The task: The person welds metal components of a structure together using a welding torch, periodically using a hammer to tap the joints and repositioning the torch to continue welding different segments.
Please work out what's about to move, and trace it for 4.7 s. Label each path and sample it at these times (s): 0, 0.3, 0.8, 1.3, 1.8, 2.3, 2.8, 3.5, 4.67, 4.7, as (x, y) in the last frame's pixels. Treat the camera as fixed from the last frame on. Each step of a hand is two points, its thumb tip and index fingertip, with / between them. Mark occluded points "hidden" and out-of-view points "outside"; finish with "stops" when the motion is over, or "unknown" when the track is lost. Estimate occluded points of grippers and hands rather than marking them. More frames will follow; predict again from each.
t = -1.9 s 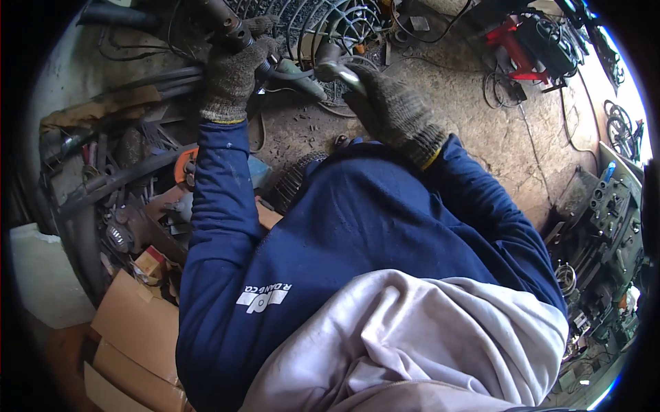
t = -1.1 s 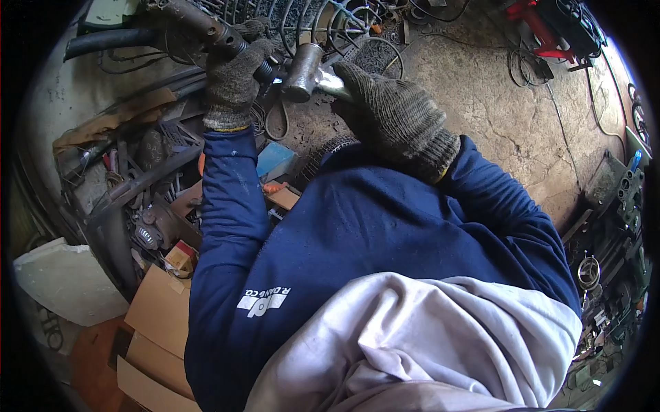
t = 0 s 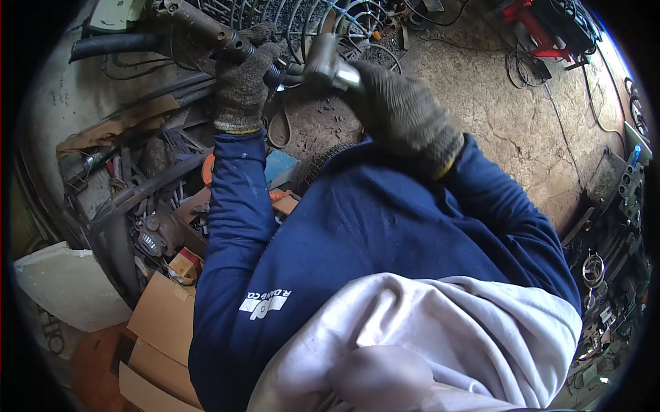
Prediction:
welding torch (electrode holder): (233, 43) (232, 44) (235, 43) (234, 43) (233, 45) (228, 57) (214, 130) (270, 174) (323, 146) (324, 146)
metal hammer: (334, 69) (322, 78) (339, 64) (324, 78) (336, 66) (409, 78) hidden hidden hidden hidden
left hand: (275, 51)/(266, 33) (273, 59)/(270, 41) (276, 50)/(264, 30) (277, 53)/(264, 31) (275, 54)/(262, 33) (272, 65)/(262, 42) (264, 114)/(240, 94) (316, 142)/(293, 130) (378, 144)/(369, 130) (382, 144)/(372, 130)
right hand: (350, 94)/(355, 74) (347, 104)/(349, 80) (350, 96)/(356, 76) (348, 111)/(350, 81) (346, 108)/(348, 78) (411, 104)/(417, 87) unknown

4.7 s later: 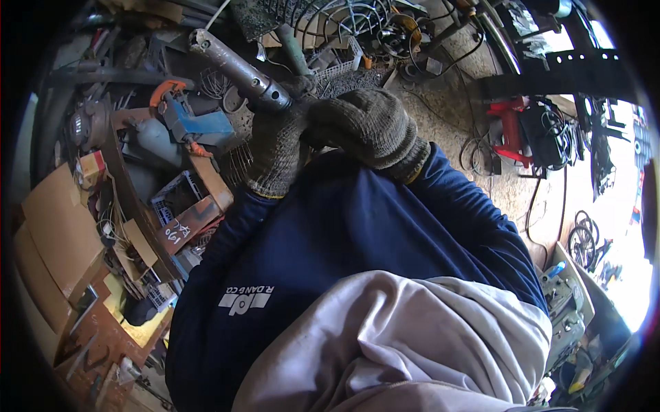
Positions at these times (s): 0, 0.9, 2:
welding torch (electrode holder): (265, 91) (255, 103) (232, 112)
left hand: (311, 114)/(309, 99) (302, 103)/(292, 85) (272, 127)/(272, 116)
right hand: (327, 133)/(319, 109) (492, 27)/(473, 15) outside

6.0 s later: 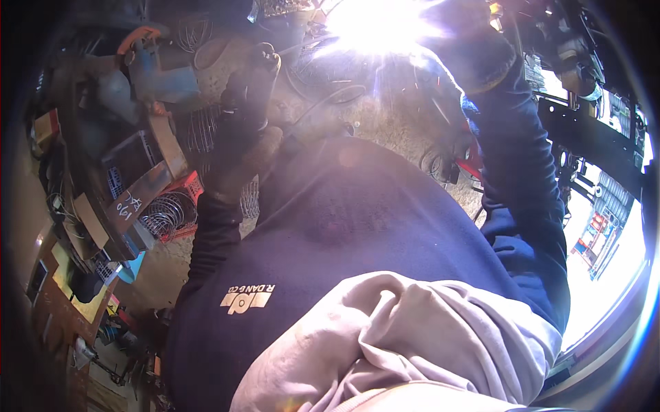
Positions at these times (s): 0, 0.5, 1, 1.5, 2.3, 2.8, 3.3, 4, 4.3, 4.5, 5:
welding torch (electrode holder): (253, 98) (257, 95) (234, 104) (243, 92) (258, 92) (229, 109) (253, 102) (261, 95) (265, 93) (263, 94) (251, 101)
left hand: (265, 130)/(264, 115) (269, 129)/(268, 105) (263, 131)/(260, 96) (266, 119)/(265, 79) (274, 126)/(273, 104) (272, 109)/(252, 72) (280, 132)/(269, 89) (283, 123)/(264, 88) (282, 119)/(276, 102) (285, 122)/(283, 108) (278, 119)/(271, 89)

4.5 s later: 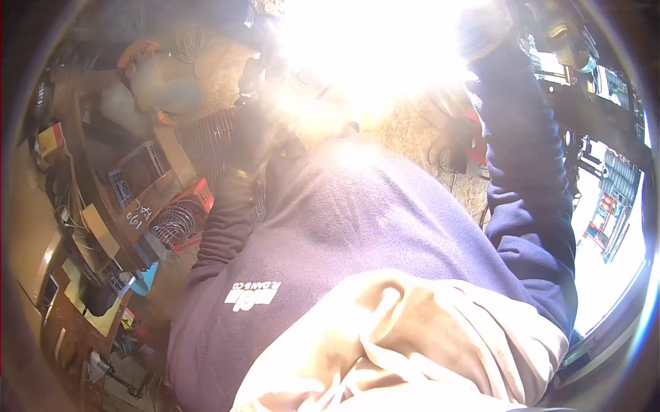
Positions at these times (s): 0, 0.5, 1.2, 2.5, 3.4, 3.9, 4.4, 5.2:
welding torch (electrode holder): (268, 88) (257, 95) (240, 107) (212, 115) (255, 106) (218, 54) (179, 71) (192, 89)
left hand: (292, 114)/(289, 100) (285, 110)/(276, 80) (277, 134)/(267, 103) (263, 130)/(256, 114) (308, 112)/(296, 84) (271, 73)/(269, 43) (222, 78)/(219, 55) (233, 86)/(234, 68)
right hand: outside outside outside (490, 102)/(475, 91) (419, 114)/(388, 94) (387, 87)/(379, 56) (531, 33)/(535, 32) (526, 38)/(529, 38)

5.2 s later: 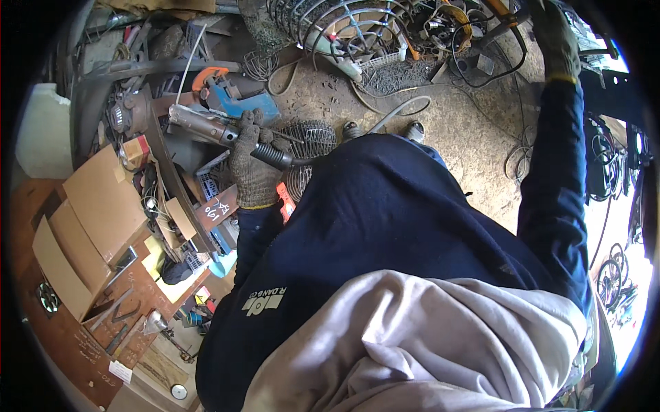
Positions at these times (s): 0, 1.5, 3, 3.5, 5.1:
welding torch (electrode holder): (219, 132) (204, 88) (210, 83) (215, 92) (247, 82)
metal hammer: hidden (336, 80) (340, 97) (473, 75) hidden
left hand: (248, 126)/(249, 111) (226, 100)/(232, 80) (234, 94)/(240, 74) (243, 105)/(243, 81) (282, 100)/(286, 69)
right hand: (533, 2)/(540, 2) (342, 104)/(353, 91) (348, 118)/(361, 101) (457, 98)/(464, 87) (307, 127)/(311, 102)

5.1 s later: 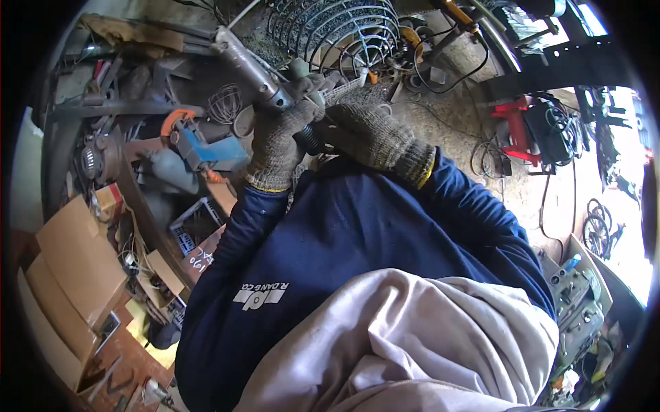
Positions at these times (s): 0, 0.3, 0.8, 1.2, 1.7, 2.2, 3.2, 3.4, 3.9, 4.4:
welding torch (electrode holder): (268, 91) (254, 110) (255, 112) (264, 122) (264, 131) (265, 128) (263, 128) (260, 128) (237, 137) (261, 132)
thin metal rod: hidden (364, 78) (387, 77) (389, 69) (380, 69) (396, 67) (403, 55) (396, 54) hidden hidden
domed wire cage: (338, 33) (338, 33) (346, 31) (349, 37) (351, 40) (353, 43) (348, 41) (344, 41) stops
left hand: (307, 108)/(306, 79) (291, 126)/(291, 105) (289, 131)/(286, 113) (300, 138)/(295, 121) (302, 145)/(299, 126) (303, 142)/(300, 122) (296, 146)/(295, 127) (292, 145)/(288, 124) (274, 160)/(274, 131) (295, 169)/(303, 141)
right hand: (329, 136)/(326, 114) (375, 122)/(370, 116) (400, 116)/(393, 115) (409, 107)/(409, 92) (405, 109)/(404, 98) (415, 122)/(417, 97) (452, 40)/(439, 28) (448, 31)/(432, 18) (424, 69)/(407, 62) (326, 156)/(305, 126)

